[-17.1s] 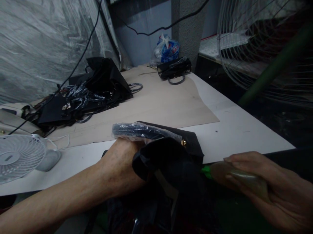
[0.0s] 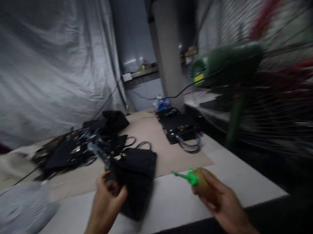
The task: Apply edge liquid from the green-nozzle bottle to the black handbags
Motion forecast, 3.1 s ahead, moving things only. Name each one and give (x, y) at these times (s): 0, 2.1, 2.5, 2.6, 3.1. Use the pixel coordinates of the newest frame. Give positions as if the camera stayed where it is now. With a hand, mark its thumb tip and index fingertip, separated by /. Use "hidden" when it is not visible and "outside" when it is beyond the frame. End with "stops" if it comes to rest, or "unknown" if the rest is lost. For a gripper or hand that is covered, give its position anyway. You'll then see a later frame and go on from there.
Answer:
squeeze bottle with green nozzle: (202, 184) (152, 163) (161, 147) (151, 151) (161, 154)
black handbag with wrapped handles: (133, 181) (125, 214) (129, 216) (123, 231) hidden
left hand: (127, 176)/(115, 168) (119, 163)/(129, 150) (132, 177)/(136, 165) (127, 203)/(130, 185) unknown
right hand: (200, 176)/(195, 178) (152, 153)/(137, 157) (158, 143)/(151, 142) (150, 143)/(143, 143) (158, 148)/(151, 149)

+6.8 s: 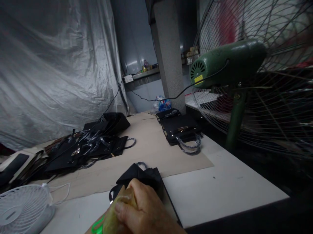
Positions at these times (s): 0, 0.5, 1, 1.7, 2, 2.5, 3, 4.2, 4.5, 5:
squeeze bottle with green nozzle: hidden (173, 180) (219, 174) (185, 183) (178, 183) (171, 181) hidden (216, 174) (213, 179) (215, 185)
black handbag with wrapped handles: hidden (136, 224) (142, 206) (148, 213) (148, 217) (147, 225) (145, 225) (149, 227) (147, 229) (145, 232)

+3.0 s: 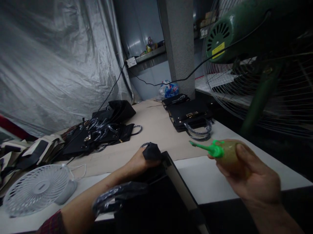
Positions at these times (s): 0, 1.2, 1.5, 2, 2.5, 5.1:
squeeze bottle with green nozzle: hidden (231, 159) (228, 164) (230, 170) (232, 176) (232, 195)
black handbag with wrapped handles: (154, 201) (158, 203) (156, 205) (154, 207) (155, 206) (151, 220)
left hand: (161, 163)/(154, 160) (180, 162)/(180, 161) (179, 164)/(179, 162) (177, 166)/(179, 164) (178, 166)/(178, 163) (174, 170)/(175, 168)

